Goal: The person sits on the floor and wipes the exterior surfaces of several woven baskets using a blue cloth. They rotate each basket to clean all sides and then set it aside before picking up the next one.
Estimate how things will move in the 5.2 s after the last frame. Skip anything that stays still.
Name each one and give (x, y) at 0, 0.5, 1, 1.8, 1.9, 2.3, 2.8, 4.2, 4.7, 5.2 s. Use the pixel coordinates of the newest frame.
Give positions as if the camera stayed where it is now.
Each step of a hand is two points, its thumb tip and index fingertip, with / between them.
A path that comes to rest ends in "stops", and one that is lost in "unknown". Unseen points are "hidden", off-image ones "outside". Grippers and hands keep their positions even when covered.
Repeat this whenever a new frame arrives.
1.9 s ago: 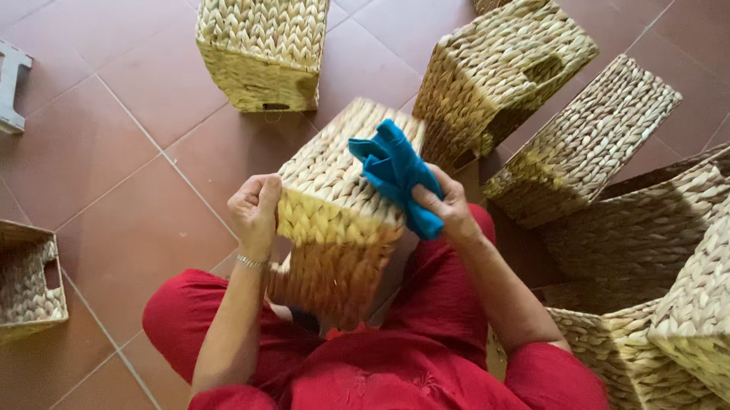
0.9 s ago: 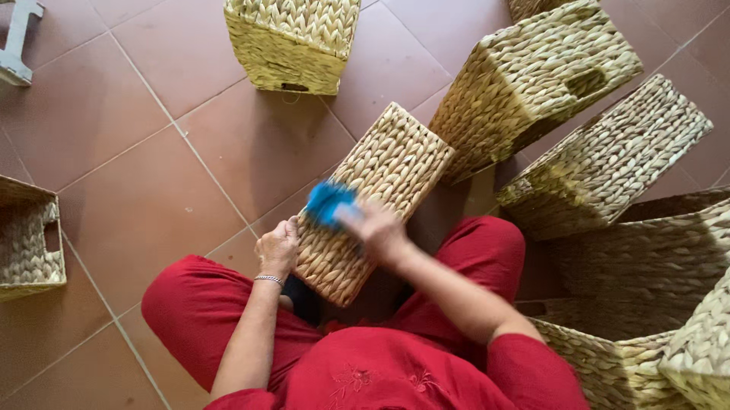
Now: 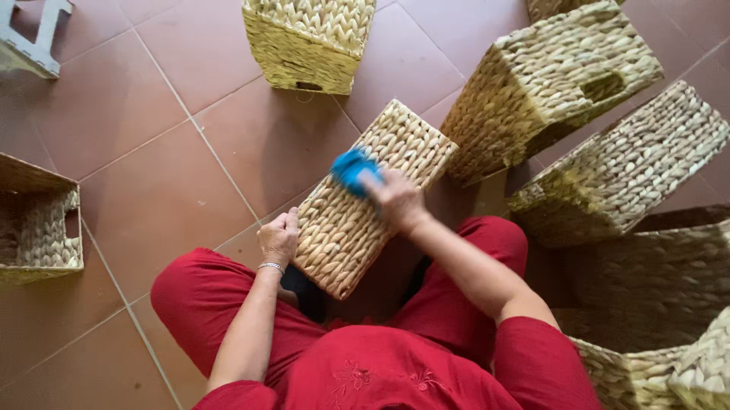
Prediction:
blue cloth: (355, 172) (327, 205) (417, 137) (414, 134) (413, 136) (313, 242) hidden (392, 146) (305, 241) (425, 136)
woven basket with handle slots: (371, 199) (375, 198) (368, 199) (367, 199) (374, 198) (374, 212) (363, 225) (380, 203) (374, 197) (369, 213)
left hand: (295, 206)/(295, 221) (297, 202)/(296, 219) (299, 206)/(298, 217) (306, 209)/(303, 217) (302, 212)/(304, 217) (276, 210)/(294, 224) (295, 221)/(296, 238) (306, 222)/(305, 238) (274, 198)/(301, 214) (308, 214)/(317, 229)
right hand: (381, 187)/(362, 172) (358, 234)/(330, 220) (421, 156)/(422, 135) (418, 148)/(415, 125) (411, 159)/(410, 132) (341, 256)/(325, 245) unknown

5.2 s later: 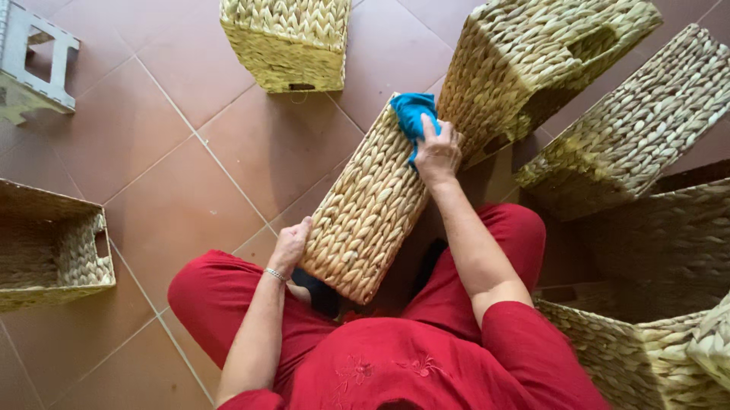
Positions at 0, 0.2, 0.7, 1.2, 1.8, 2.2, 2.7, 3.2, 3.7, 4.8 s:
blue cloth: (415, 117) (352, 161) (378, 150) (309, 240) (406, 132) (321, 240) (420, 124) (348, 225) (414, 149) (358, 252)
woven basket with handle slots: (371, 203) (372, 195) (373, 194) (373, 183) (371, 187) (373, 179) (366, 187) (371, 182) (369, 189) (374, 197)
left hand: (309, 211)/(321, 225) (303, 209)/(314, 225) (305, 207)/(319, 222) (300, 199)/(307, 213) (305, 199)/(304, 219) (302, 198)/(300, 220) (301, 199)/(298, 219) (299, 200)/(296, 220) (298, 201)/(295, 223) (295, 212)/(296, 228)
right hand: (417, 134)/(417, 108) (370, 186)/(354, 167) (398, 170)/(381, 154) (331, 256)/(319, 248) (412, 154)/(404, 132) (348, 254)/(329, 244) (415, 158)/(420, 122) (381, 239)/(356, 230) (415, 196)/(412, 145) (397, 277)/(361, 252)

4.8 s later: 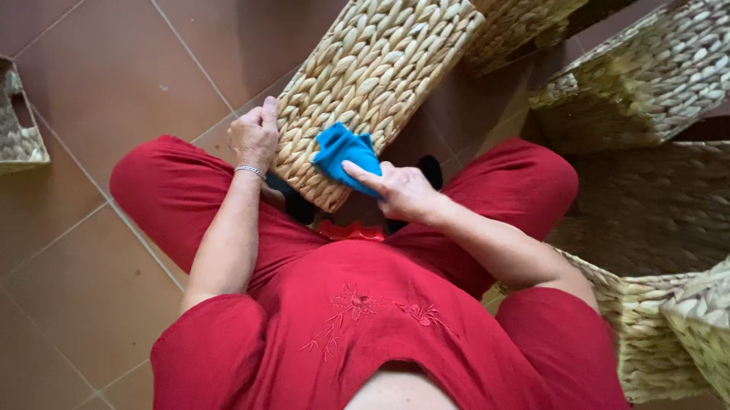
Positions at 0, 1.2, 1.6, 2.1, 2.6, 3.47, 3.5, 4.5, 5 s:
blue cloth: (347, 157) (497, 2) (341, 127) (456, 28) (525, 17) (458, 56) (457, 55) outside (359, 73)
woven basket with handle slots: (371, 91) (387, 110) (387, 87) (367, 84) (376, 87) (346, 34) (345, 34) (400, 39) (400, 12)
left hand: (272, 97)/(273, 117) (331, 147)/(322, 162) (295, 111)/(298, 119) (333, 32)/(326, 61) (357, 10)/(352, 43) (299, 7)/(303, 34) (299, 9)/(306, 33) (332, 65)/(352, 63) (314, 52)/(348, 58)
right hand: (386, 189)/(350, 157) (479, 10)/outside (371, 160)/(352, 134) (445, 60)/(465, 21) (526, 20)/(552, 1) (464, 71)/(470, 33) (464, 69)/(470, 32) outside (387, 109)/(380, 76)

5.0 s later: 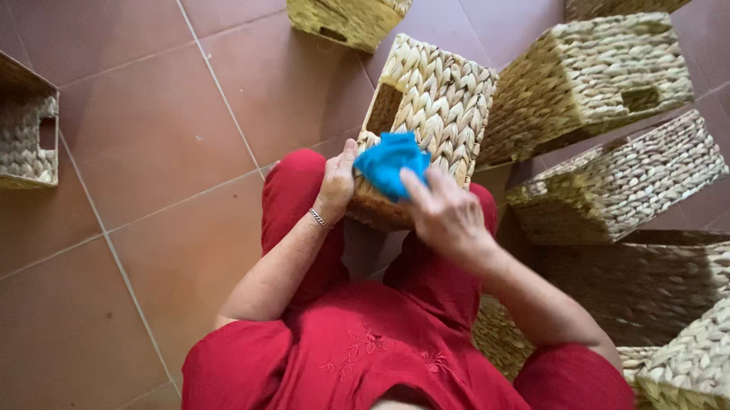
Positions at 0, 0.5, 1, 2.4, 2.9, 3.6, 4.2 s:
blue cloth: (392, 164) (433, 69) (439, 93) (423, 162) (458, 51) (423, 118) (378, 178)
woven basket with handle slots: (422, 128) (414, 145) (423, 140) stops
left hand: (352, 142)/(375, 151) (355, 146)/(370, 149) (357, 144)/(370, 154) outside (498, 409)/outside (351, 138)/(356, 125) (326, 150)/(361, 155)
right hand: (409, 194)/(409, 169) (430, 100)/(446, 84) (441, 118)/(455, 101) (424, 198)/(437, 164) (449, 78)/(471, 62) (434, 144)/(440, 126) (406, 204)/(396, 183)

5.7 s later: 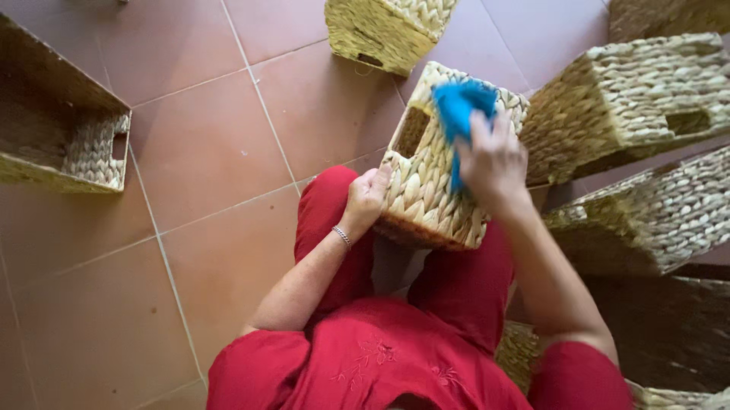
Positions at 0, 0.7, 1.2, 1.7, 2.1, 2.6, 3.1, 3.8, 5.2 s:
blue cloth: (463, 112) (480, 64) (449, 170) (482, 86) (428, 162) (429, 109) (479, 122) (446, 210) (686, 296)
woven basket with handle slots: (451, 157) (433, 153) (445, 148) (432, 157) (443, 143) (446, 148) (450, 166) (446, 180) (578, 216)
left hand: (386, 168)/(391, 184) (392, 155)/(402, 158) (404, 161)/(413, 170) (398, 155)/(409, 161) (395, 155)/(399, 172) (381, 151)/(400, 163) (387, 184)/(396, 187) (381, 186)/(391, 184) (531, 231)/(546, 204)
right hand: (460, 141)/(476, 119) (478, 83)/(500, 71) (464, 190)/(470, 164) (479, 113)/(497, 94) (437, 183)/(443, 159) (434, 136)/(445, 116) (490, 143)/(502, 118) (456, 246)/(464, 216) (685, 315)/(686, 304)

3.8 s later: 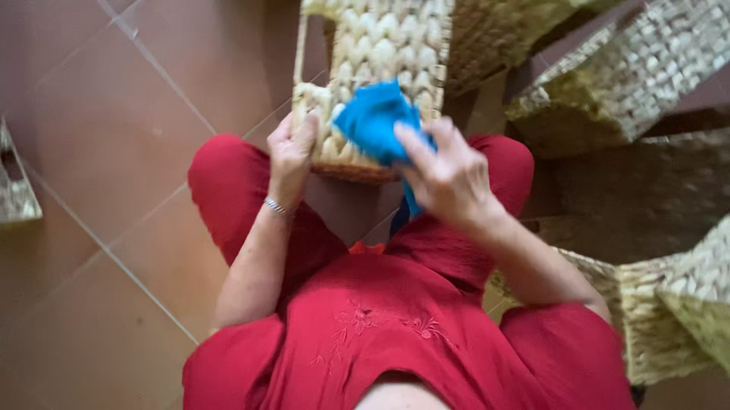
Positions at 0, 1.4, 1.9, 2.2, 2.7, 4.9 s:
blue cloth: (380, 123) (653, 139) (627, 126) (591, 77) (475, 42) (458, 54)
woven basket with handle slots: (374, 85) (536, 84) (527, 92) (531, 82) (541, 90) (541, 90)
left hand: (307, 115)/(319, 109) (485, 118)/(496, 81) (529, 128)/(544, 127) (496, 149)/(507, 140) (346, 51)/(357, 49) outside
right hand: (403, 161)/(401, 124) (652, 160)/(653, 148) (625, 167)/(630, 142) (613, 106)/(589, 88) (506, 59)/(478, 45) (469, 72)/(438, 63)

